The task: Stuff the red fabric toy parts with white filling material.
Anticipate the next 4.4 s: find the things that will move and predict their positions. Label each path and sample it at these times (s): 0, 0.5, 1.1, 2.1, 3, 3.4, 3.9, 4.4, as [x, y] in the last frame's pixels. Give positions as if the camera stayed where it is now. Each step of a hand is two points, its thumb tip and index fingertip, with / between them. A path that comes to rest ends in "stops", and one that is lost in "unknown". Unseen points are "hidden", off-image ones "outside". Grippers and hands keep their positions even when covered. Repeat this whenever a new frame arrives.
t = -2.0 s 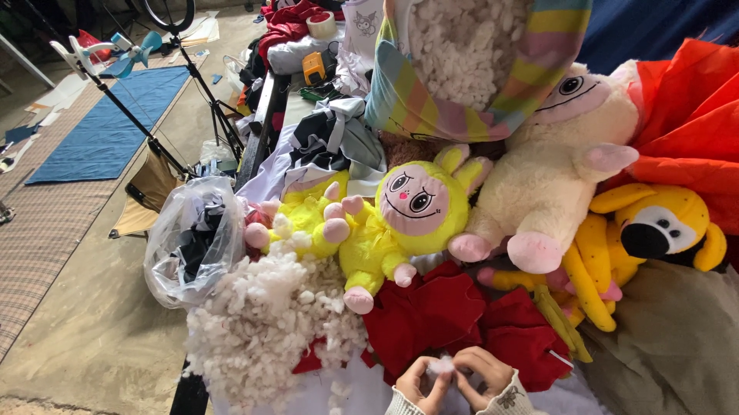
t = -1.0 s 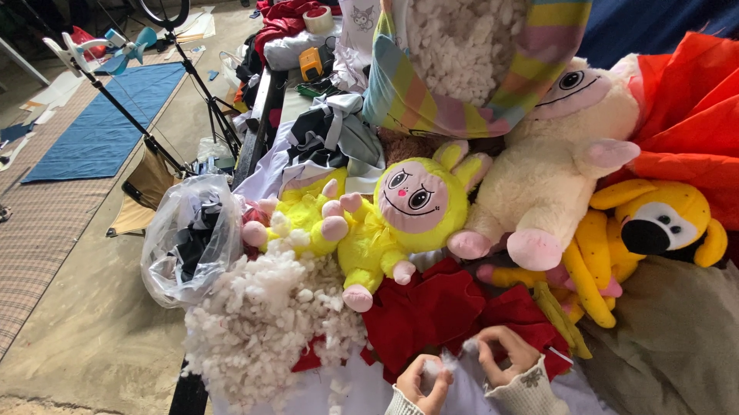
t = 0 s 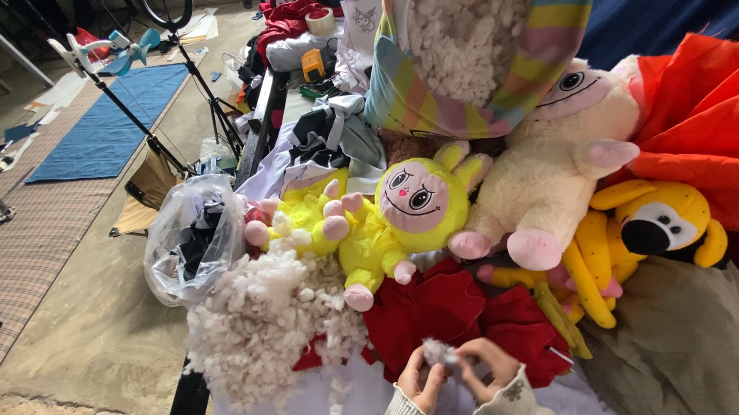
tuft of white stuffing: [440, 354] [437, 363] [448, 361] [445, 373] [439, 362] [448, 361] [443, 362] [449, 363]
left hand: [440, 366]/[434, 346] [443, 363]/[443, 356] [444, 364]/[443, 352] [443, 373]/[435, 363] [438, 369]/[434, 363] [445, 370]/[442, 360] stops
right hand: [461, 361]/[457, 354] [471, 346]/[468, 344] [458, 366]/[453, 346] [450, 370]/[442, 361] [445, 375]/[442, 357] [453, 369]/[463, 359] [447, 371]/[447, 362] [456, 368]/[459, 369]

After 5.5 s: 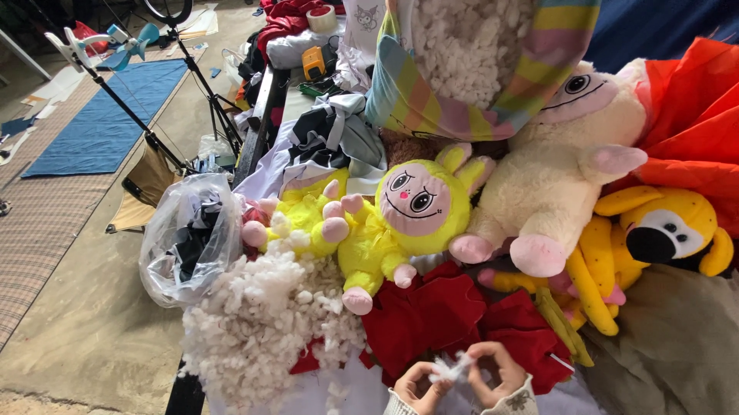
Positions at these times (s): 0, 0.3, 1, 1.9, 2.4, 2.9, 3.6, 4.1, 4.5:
tuft of white stuffing: [448, 370] [449, 358] [452, 352] [446, 360] [448, 361] [461, 365] [455, 366] [456, 377] [458, 363]
left hand: [450, 378]/[442, 373] [445, 375]/[440, 361] [442, 370]/[439, 365] [438, 365]/[422, 350] [448, 376]/[443, 366] [447, 379]/[445, 377] [443, 372]/[444, 372] [441, 368]/[440, 370] [446, 374]/[441, 373]
right hand: [469, 364]/[471, 353] [465, 359]/[461, 344] [486, 344]/[475, 337] [465, 373]/[458, 354] [459, 380]/[447, 369] [483, 368]/[478, 353] [464, 373]/[463, 360] [449, 386]/[441, 365] [464, 361]/[461, 354]

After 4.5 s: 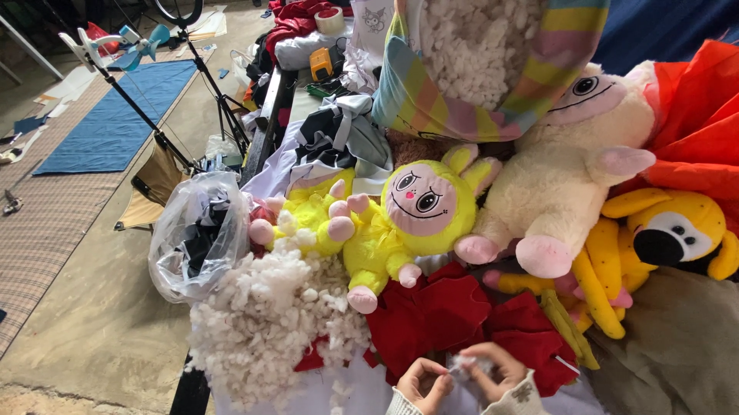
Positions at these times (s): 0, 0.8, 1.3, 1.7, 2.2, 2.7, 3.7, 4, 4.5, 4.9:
tuft of white stuffing: [462, 364] [459, 365] [446, 374] [464, 360] [451, 372] [456, 367] [478, 343] [485, 338] [518, 330] [520, 333]
left hand: [449, 375]/[444, 373] [450, 376]/[445, 369] [448, 376]/[437, 354] [450, 373]/[440, 368] [453, 378]/[444, 372] [450, 373]/[442, 370] [450, 366]/[442, 361] outside/[482, 388] [446, 380]/[427, 332] [446, 371]/[423, 333]
right hand: [468, 362]/[464, 354] [464, 370]/[469, 355] [446, 382]/[444, 368] [478, 353]/[494, 344] [462, 367]/[456, 363] [469, 360]/[466, 355] [484, 337]/[479, 331] [486, 333]/[483, 328] [525, 331]/[521, 323] [527, 332]/[521, 324]

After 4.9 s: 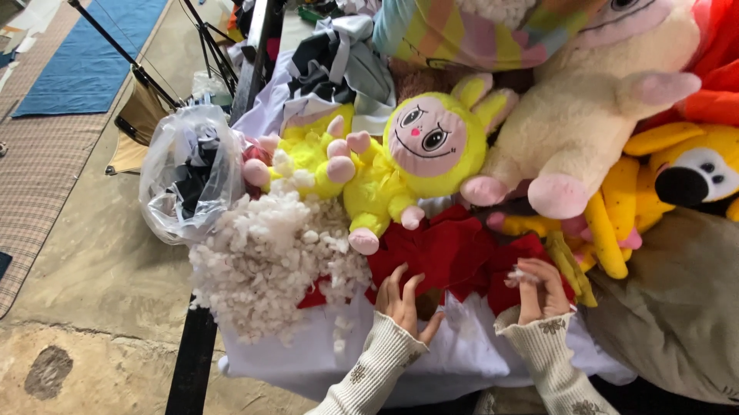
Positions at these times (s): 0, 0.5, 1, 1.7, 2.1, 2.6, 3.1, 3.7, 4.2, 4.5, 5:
tuft of white stuffing: [518, 277] [515, 276] [492, 295] [464, 314] [463, 313] [461, 312] [449, 321] hidden hidden hidden hidden
red fabric toy part: [411, 257] [411, 257] [410, 255] [433, 287] [434, 282] [430, 277] [425, 286] [423, 300] [442, 300] [443, 307] [440, 310]
left hand: [441, 311]/[420, 276] [423, 300]/[414, 269] [411, 288]/[409, 287] [442, 313]/[441, 313] [438, 308]/[438, 307] [440, 309]/[439, 303] [444, 324]/[441, 318] [450, 331]/[449, 330] [435, 319]/[401, 285] [435, 312]/[427, 305] [435, 313]/[424, 305]
right hand: [526, 276]/[520, 268] [519, 276]/[511, 267] [495, 287]/[486, 289] [461, 312]/[463, 315] [467, 336]/[444, 323] [459, 317]/[471, 315] [458, 322]/[455, 321] [451, 325]/[447, 323] [461, 330]/[452, 311] [461, 326]/[453, 306] [444, 347]/[438, 326]

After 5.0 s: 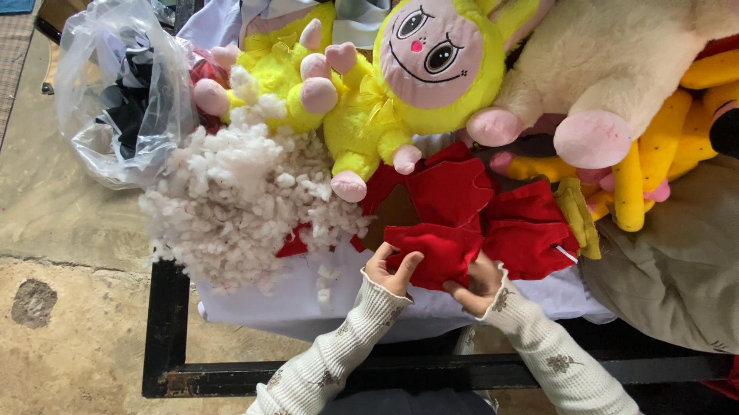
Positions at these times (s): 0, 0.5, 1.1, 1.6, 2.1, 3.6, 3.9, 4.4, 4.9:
red fabric toy part: [433, 252] [424, 249] [429, 257] [425, 251] [426, 263] [439, 232] [438, 232] [413, 201] [427, 215]
left hand: [425, 252]/[414, 243] [413, 248]/[405, 244] [435, 260]/[423, 245] [437, 257]/[421, 250] [432, 259]/[420, 260] [429, 235]/[423, 232] [448, 249]/[435, 242] [408, 207]/[419, 224] [416, 217]/[425, 237]
right hand: [434, 286]/[428, 267] [436, 281]/[430, 268] [438, 280]/[441, 268] [430, 285]/[445, 253] [427, 289]/[439, 281] [444, 240]/[446, 229] [454, 222]/[452, 221] [407, 206]/[424, 191] [427, 217]/[427, 224]

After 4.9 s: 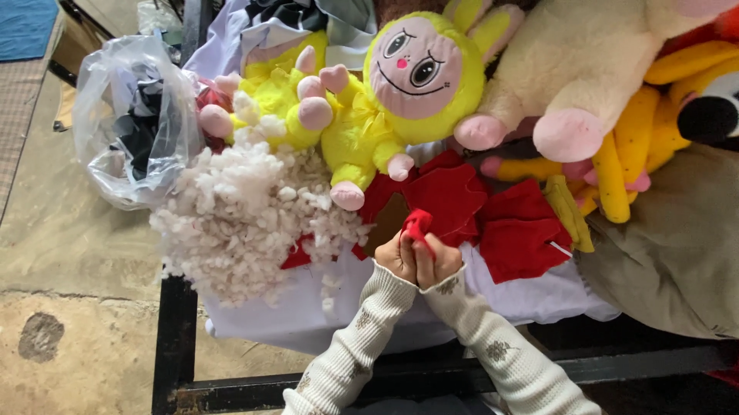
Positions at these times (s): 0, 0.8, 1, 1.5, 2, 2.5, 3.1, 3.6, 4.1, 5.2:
red fabric toy part: [417, 228] [410, 233] [415, 237] [417, 250] [420, 241] [443, 213] [425, 229] [426, 230] [428, 241] [430, 247]
left hand: [406, 230]/[417, 249] [418, 230]/[403, 232] [406, 224]/[408, 237] [413, 228]/[410, 240] [404, 224]/[400, 226] [375, 220]/[384, 196] [416, 235]/[404, 241] [414, 237]/[408, 232] [424, 246]/[413, 237] [422, 250]/[420, 245]
right hand: [417, 229]/[418, 236] [411, 233]/[416, 224] [420, 226]/[420, 229] [427, 226]/[430, 239] [445, 215]/[435, 208] [437, 222]/[450, 203] [428, 242]/[433, 229] [432, 239]/[432, 231] [427, 248]/[431, 239] [436, 256]/[446, 243]

